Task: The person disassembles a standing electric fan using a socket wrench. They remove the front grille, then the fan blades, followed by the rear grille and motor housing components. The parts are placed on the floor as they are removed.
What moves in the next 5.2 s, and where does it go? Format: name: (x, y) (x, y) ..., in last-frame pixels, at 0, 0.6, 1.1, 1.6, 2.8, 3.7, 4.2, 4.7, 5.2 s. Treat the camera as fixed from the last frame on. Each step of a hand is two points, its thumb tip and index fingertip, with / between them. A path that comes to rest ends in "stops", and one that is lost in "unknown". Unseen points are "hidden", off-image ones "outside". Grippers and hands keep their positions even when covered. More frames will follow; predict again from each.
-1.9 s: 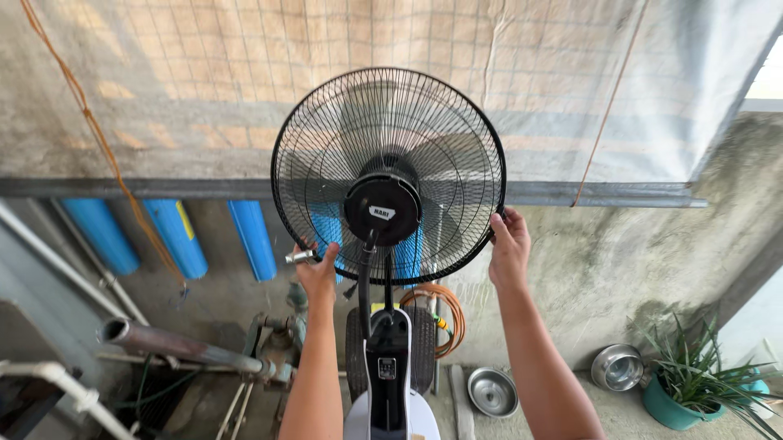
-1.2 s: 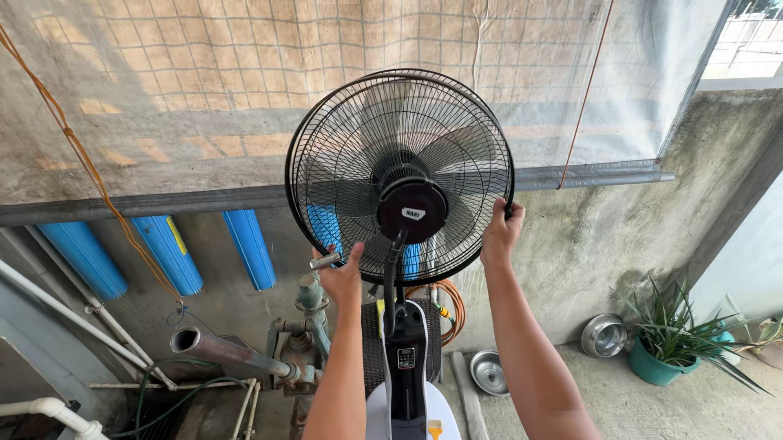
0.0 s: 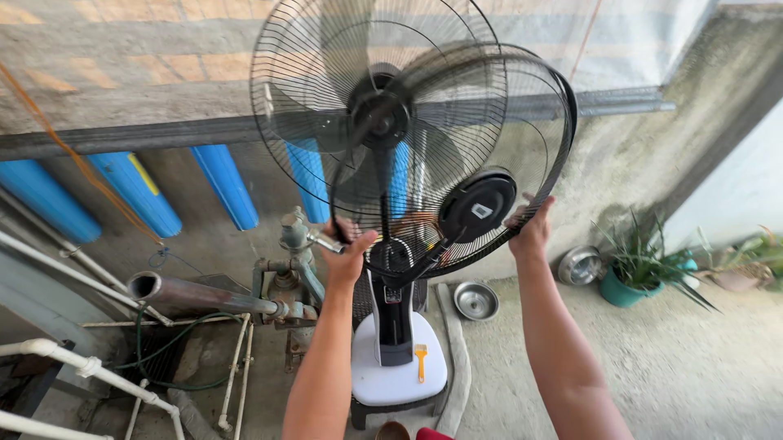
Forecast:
black front fan grille: (462, 171) (517, 229) (530, 205) (560, 192) (585, 422) (513, 414) (499, 424) (491, 418) (491, 418)
metal T-shaped socket wrench: (327, 242) (416, 237) (451, 225) (492, 224) outside outside outside outside (503, 418)
black corrugated hose: (410, 271) (441, 296) (446, 299) (391, 327) stops
left hand: (372, 234)/(349, 234) (466, 247)/(438, 245) (494, 228)/(465, 236) (521, 234)/(487, 238) outside outside outside outside (503, 427)/(499, 427)
right hand: (556, 194)/(525, 190) (501, 273)/(486, 273) (483, 266)/(476, 270) (517, 294)/(537, 296) outside/(675, 428) outside/(562, 430) outside outside (507, 424)/(500, 417)

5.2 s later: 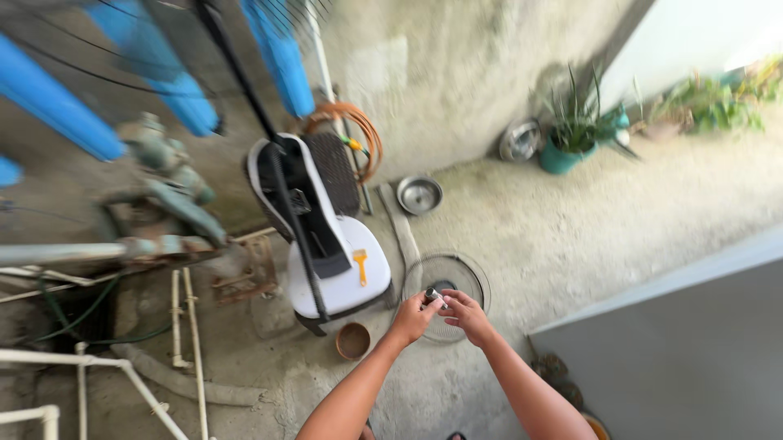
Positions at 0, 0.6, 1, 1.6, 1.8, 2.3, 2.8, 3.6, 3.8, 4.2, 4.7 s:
metal T-shaped socket wrench: (433, 297) (332, 252) (311, 234) (390, 236) (374, 271) (321, 288) stops
left hand: (440, 303)/(438, 304) (357, 258)/(358, 256) (302, 239)/(303, 236) (291, 254)/(294, 256) (293, 265)/(292, 264) (284, 302)/(284, 299) (295, 296)/(295, 294) (252, 119)/(250, 111) (222, 87)/(205, 73) (208, 14)/outside outside
right hand: (447, 298)/(442, 293) (362, 243)/(361, 224) (351, 225)/(354, 215) (399, 235)/(400, 235) (384, 276)/(388, 271) (328, 285)/(335, 281) (342, 278)/(349, 269) (298, 110)/(295, 95) (269, 79)/(269, 60) outside outside

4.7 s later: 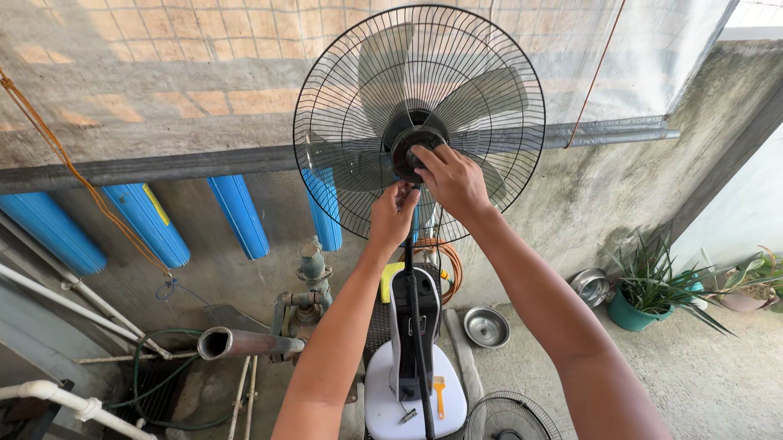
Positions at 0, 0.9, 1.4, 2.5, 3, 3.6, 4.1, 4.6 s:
left hand: (417, 192)/(412, 185) (408, 182)/(407, 184) (409, 182)/(409, 180) (406, 184)/(404, 181) (407, 184)/(407, 181) (404, 182)/(403, 179) (403, 181)/(397, 168) (402, 179)/(399, 171)

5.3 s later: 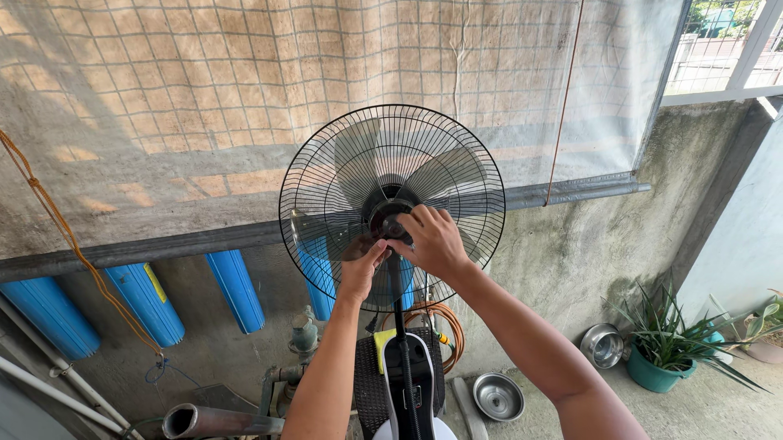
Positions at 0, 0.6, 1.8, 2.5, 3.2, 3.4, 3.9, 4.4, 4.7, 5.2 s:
translucent gray fan blades: (391, 221) (393, 223) (394, 222) (395, 224) (398, 225) (399, 225) (401, 229) (405, 237) (417, 259) (509, 319)
round blade cap nut: (393, 226) (394, 228) (395, 231) (478, 202) hidden hidden hidden hidden (441, 246) (543, 317)
left hand: (381, 241)/(382, 237) (382, 242)/(378, 236) (382, 242)/(380, 230) (383, 242)/(381, 230) (381, 243)/(381, 230) (383, 247)/(382, 230) (390, 253)/(386, 236) (392, 261)/(387, 241) (400, 281)/(394, 263) (487, 338)/(483, 318)
right hand: (391, 243)/(402, 219) (399, 240)/(411, 229) (392, 247)/(402, 222) (487, 192)/(479, 192) (404, 233)/(422, 225) (405, 232)/(428, 229) (409, 235)/(432, 230) (411, 244)/(434, 238) (424, 265)/(441, 260) (528, 336)/(533, 324)

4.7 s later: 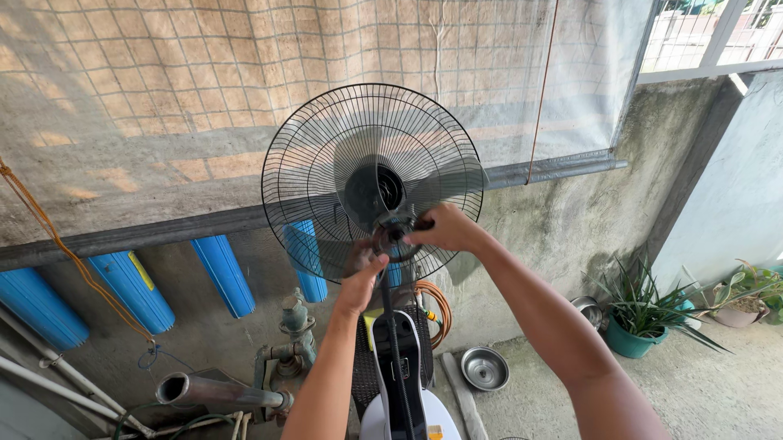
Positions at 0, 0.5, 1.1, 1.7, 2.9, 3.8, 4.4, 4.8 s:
translucent gray fan blades: (400, 236) (492, 288) (590, 349) (621, 400) outside stops
round blade cap nut: (423, 224) (520, 288) (631, 381) (651, 435) hidden hidden hidden hidden
left hand: (384, 259)/(379, 241) (468, 309)/(465, 292) (541, 357)/(540, 352) outside outside outside outside outside
right hand: (407, 242)/(424, 237) (506, 306)/(511, 295) (612, 386)/(618, 389) (635, 433)/(633, 438) outside outside outside outside

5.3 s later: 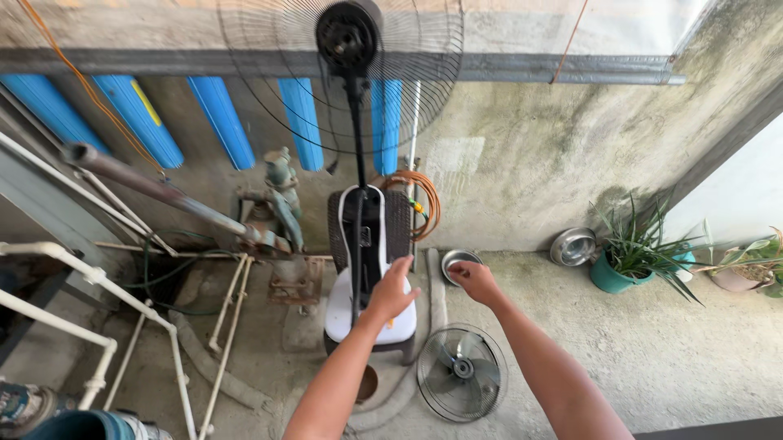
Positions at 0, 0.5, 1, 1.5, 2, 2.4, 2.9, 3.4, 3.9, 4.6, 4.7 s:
left hand: (418, 292)/(408, 257) (334, 182)/(311, 162) (307, 126)/(295, 112) (315, 137)/(311, 111) stops
right hand: (450, 275)/(450, 270) (369, 174)/(373, 159) (352, 81)/(374, 47) (346, 59)/(380, 38) (353, 62)/(382, 38) (356, 69)/(371, 30) (351, 73)/(371, 19) (369, 69)/(356, 25) (356, 67)/(368, 25) (367, 70)/(356, 30) (370, 70)/(351, 32)

